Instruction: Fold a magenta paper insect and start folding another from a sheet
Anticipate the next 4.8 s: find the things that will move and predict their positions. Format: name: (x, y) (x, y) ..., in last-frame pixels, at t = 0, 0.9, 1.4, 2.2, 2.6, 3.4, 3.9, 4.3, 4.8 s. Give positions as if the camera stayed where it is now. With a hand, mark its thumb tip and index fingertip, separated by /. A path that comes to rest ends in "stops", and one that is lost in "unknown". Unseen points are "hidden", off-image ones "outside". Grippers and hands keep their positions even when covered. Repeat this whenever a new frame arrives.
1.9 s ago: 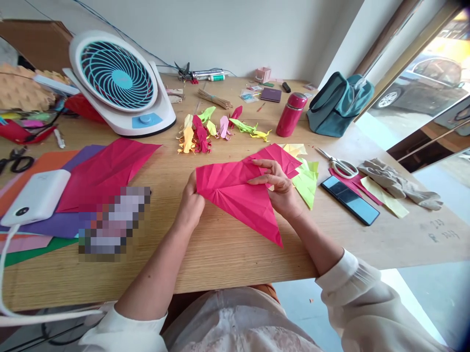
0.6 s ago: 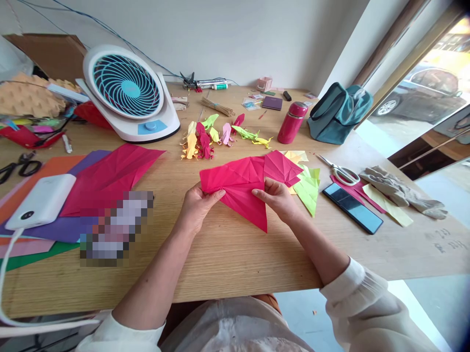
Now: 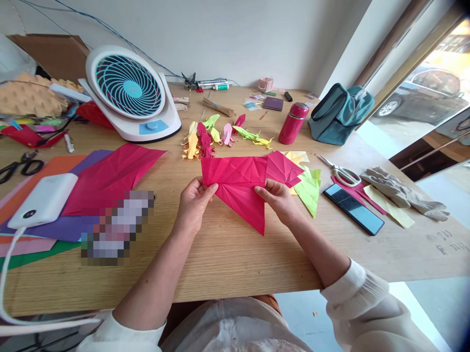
creased magenta paper triangle: (239, 187) (240, 189) (236, 219) (242, 258) (244, 258) (248, 252) (250, 251) (248, 255) (249, 251)
left hand: (221, 185)/(213, 182) (227, 188)/(219, 180) (214, 206)/(222, 209) (222, 258)/(236, 254) (237, 253)/(240, 231) (243, 261)/(244, 229) (242, 264)/(246, 235) (238, 258)/(247, 235) (242, 268)/(247, 236)
right hand: (253, 189)/(259, 195) (254, 188)/(261, 192) (264, 208)/(258, 209) (236, 240)/(228, 217) (235, 240)/(231, 216) (245, 222)/(247, 199) (245, 222)/(245, 199) unknown

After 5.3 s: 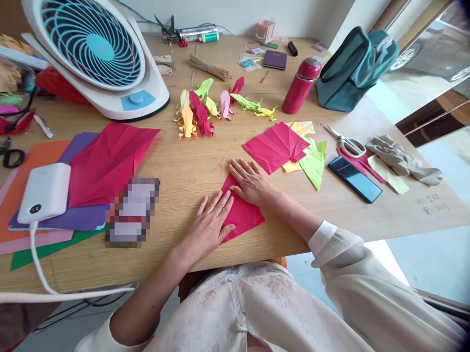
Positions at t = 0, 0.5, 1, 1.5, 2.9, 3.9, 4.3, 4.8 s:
left hand: (235, 225)/(234, 199) (231, 221)/(233, 200) (231, 217)/(233, 200) (231, 217)/(232, 200) (230, 219)/(235, 202) (232, 227)/(234, 202) (239, 246)/(235, 209) (241, 252)/(237, 219)

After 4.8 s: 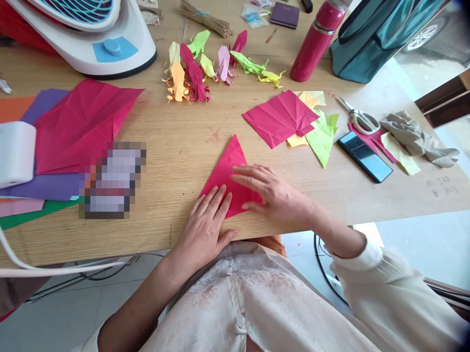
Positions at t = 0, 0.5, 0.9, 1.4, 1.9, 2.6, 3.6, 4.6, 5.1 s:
creased magenta paper triangle: (231, 184) (231, 183) (231, 180) (229, 174) (228, 174) (227, 171) (227, 175) stops
left hand: (236, 228)/(233, 194) (234, 220)/(235, 196) (217, 209)/(226, 203) (208, 202)/(213, 201) (203, 195)/(199, 205) (201, 189)/(198, 197) (208, 199)/(206, 186) (222, 184)/(215, 191) (219, 179)/(215, 185)
right hand: (240, 202)/(228, 177) (256, 206)/(248, 204) (251, 207)/(243, 195) (250, 189)/(245, 194) (246, 178)/(257, 184) (247, 175)/(240, 162) (251, 184)/(249, 188) (241, 180)/(250, 182) (244, 180)/(236, 159)

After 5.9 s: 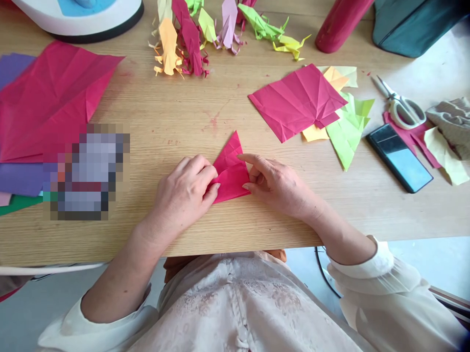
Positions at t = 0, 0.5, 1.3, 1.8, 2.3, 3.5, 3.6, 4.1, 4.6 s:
left hand: (213, 181)/(214, 183) (213, 181)/(215, 182) (217, 182)/(219, 185) (216, 183)/(219, 186) (217, 181)/(218, 185) (231, 193)/(229, 172) stops
right hand: (251, 183)/(237, 164) (259, 171)/(243, 159) (248, 163)/(229, 155) (242, 177)/(230, 172) (237, 189)/(227, 167) (237, 192)/(225, 166) (238, 192)/(226, 165) (244, 188)/(227, 167) (243, 191)/(226, 167)

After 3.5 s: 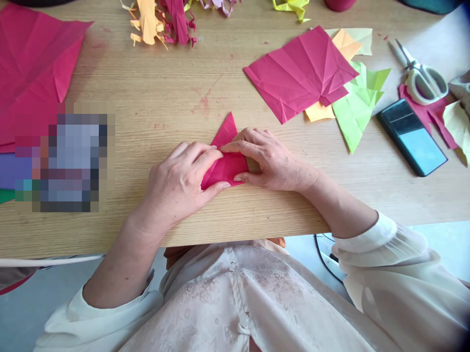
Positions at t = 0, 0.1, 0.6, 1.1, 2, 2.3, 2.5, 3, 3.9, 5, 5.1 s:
left hand: (225, 181)/(223, 158) (225, 181)/(223, 160) (223, 181)/(225, 162) (224, 180)/(225, 162) (224, 180)/(225, 162) (225, 181)/(224, 161) (225, 180)/(223, 162) (222, 196)/(239, 184) (220, 197)/(239, 184) (222, 199)/(242, 181) (222, 199)/(243, 182)
right hand: (232, 180)/(218, 151) (232, 180)/(219, 151) (239, 176)/(220, 152) (238, 178)/(218, 152) (241, 177)/(219, 152) (248, 173)/(233, 168) (250, 174)/(241, 179) (257, 172)/(241, 181) (268, 178)/(245, 185) (258, 159)/(231, 140) (257, 159)/(231, 140)

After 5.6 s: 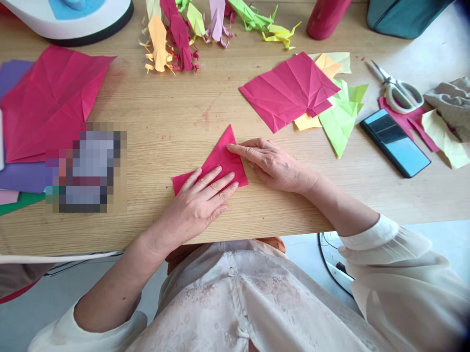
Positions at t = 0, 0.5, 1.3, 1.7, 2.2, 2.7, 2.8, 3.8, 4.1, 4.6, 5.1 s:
creased magenta paper triangle: (222, 165) (221, 164) (222, 165) (222, 168) (216, 172) stops
left hand: (224, 203)/(240, 186) (235, 213)/(244, 186) (215, 189)/(234, 177) (198, 186)/(222, 176) (245, 231)/(243, 199) (250, 244)/(241, 199) (248, 245)/(239, 199) (234, 237)/(226, 195) (232, 240)/(224, 198) (178, 199)/(175, 183) (179, 196)/(175, 178)
right hand: (251, 164)/(228, 147) (249, 166)/(228, 148) (241, 174)/(227, 146) (237, 180)/(227, 149) (238, 181)/(226, 149) unknown

